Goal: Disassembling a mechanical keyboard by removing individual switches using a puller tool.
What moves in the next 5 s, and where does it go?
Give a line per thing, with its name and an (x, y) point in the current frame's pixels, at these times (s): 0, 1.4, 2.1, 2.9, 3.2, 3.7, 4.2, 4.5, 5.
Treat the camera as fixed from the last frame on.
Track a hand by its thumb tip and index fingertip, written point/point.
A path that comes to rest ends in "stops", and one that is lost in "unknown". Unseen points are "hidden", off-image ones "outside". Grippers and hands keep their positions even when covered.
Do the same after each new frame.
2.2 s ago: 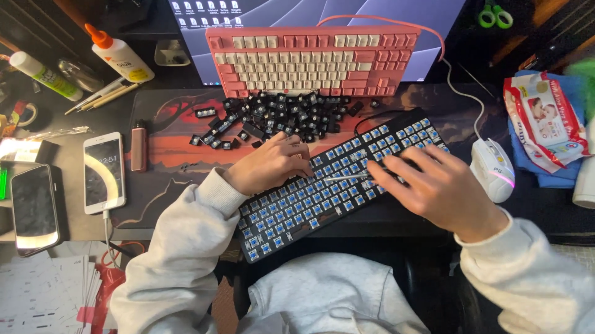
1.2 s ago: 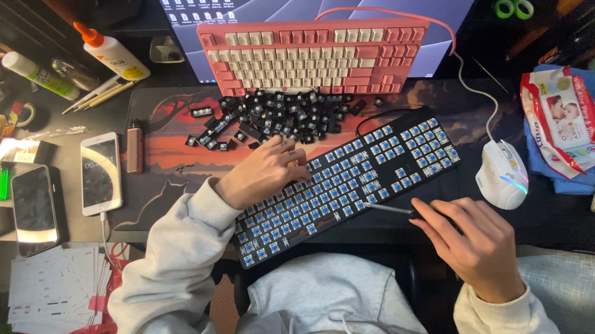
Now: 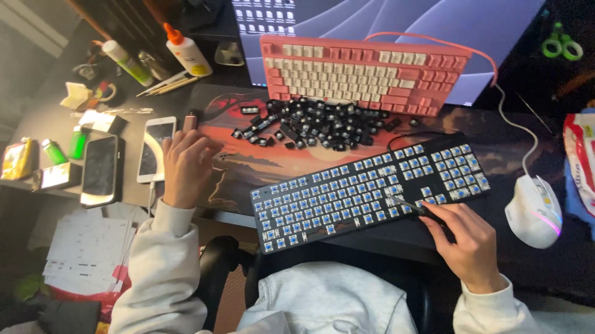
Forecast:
black mechanical keyboard with exposed blue switches: (368, 193) (365, 194) (349, 193) stops
black-handled screwdriver: (421, 211) (486, 173) (387, 155) (368, 156) (369, 156) (353, 161) (352, 159) (358, 158) (360, 159)
left hand: (217, 152)/(221, 149) (268, 199)/(267, 189) (323, 161)/(320, 157) (333, 162)/(325, 161) (333, 163)/(325, 161) stops
right hand: (424, 221)/(426, 205) (477, 187)/(490, 183) (389, 163)/(396, 145) (362, 157)/(361, 151) (361, 156)/(361, 150) (341, 160)/(343, 155) (340, 161)/(338, 153) (346, 160)/(347, 149) (348, 161)/(349, 149)

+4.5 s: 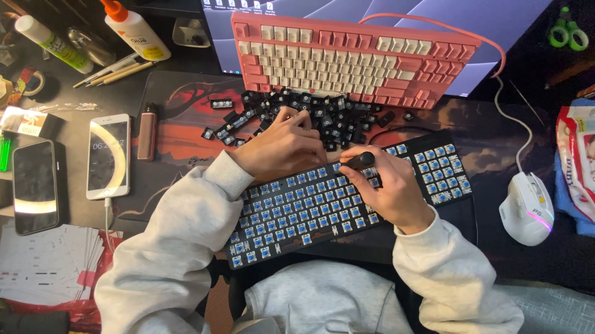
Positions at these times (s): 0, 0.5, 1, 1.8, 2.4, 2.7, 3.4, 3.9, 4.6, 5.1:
black-handled screwdriver: (355, 162) (357, 163) (356, 161) (341, 158) (351, 155) (347, 157) (342, 162) (339, 164) hidden hidden
right hand: (341, 165)/(342, 152) (343, 165)/(345, 152) (343, 164)/(343, 151) (337, 164)/(328, 142) (343, 158)/(334, 136) (348, 157)/(333, 144) (347, 159)/(334, 148) (342, 157)/(357, 159) (352, 146)/(359, 156) (358, 157)/(359, 156)

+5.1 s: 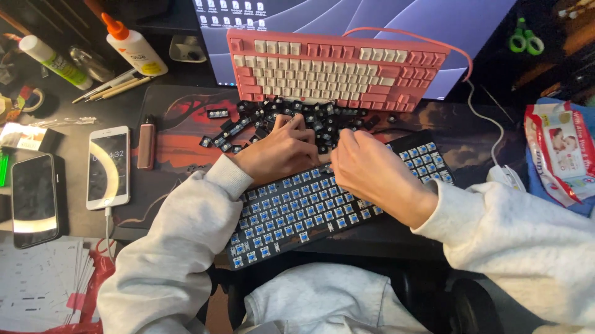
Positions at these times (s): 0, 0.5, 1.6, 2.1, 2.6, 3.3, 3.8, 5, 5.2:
black-handled screwdriver: hidden hidden hidden hidden hidden hidden (333, 162) (375, 159) (372, 162)
left hand: (316, 162)/(307, 166) (317, 164)/(308, 165) (312, 165)/(309, 165) (313, 164)/(309, 163) (312, 165)/(309, 163) (311, 163)/(308, 161) (312, 162)/(310, 160) (308, 152)/(308, 152) (310, 158)/(309, 156)
right hand: (349, 158)/(349, 156) (347, 157)/(349, 157) (335, 165)/(342, 162) (342, 163)/(345, 164) (335, 169)/(342, 166) (343, 163)/(341, 165) (350, 149)/(353, 153) (381, 164)/(380, 159) (378, 165)/(376, 160)

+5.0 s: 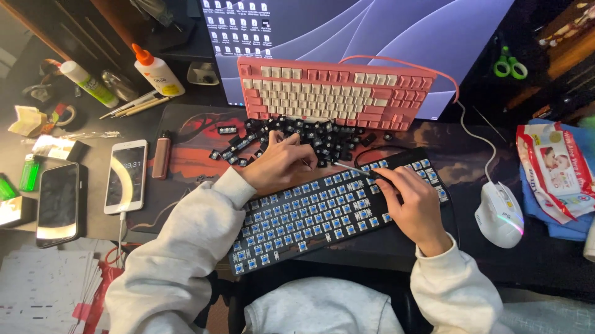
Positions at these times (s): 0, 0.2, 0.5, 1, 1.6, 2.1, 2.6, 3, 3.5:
black-handled screwdriver: (370, 173) (367, 177) (366, 178) (364, 180) (364, 180) (361, 180) (352, 177) stops
right hand: (375, 178)/(374, 173) (373, 180)/(371, 174) (371, 180)/(370, 176) (367, 182)/(367, 177) (366, 183)/(366, 179) (368, 183)/(363, 175) (347, 174)/(349, 173) (346, 172)/(348, 171) (337, 175)/(347, 172)

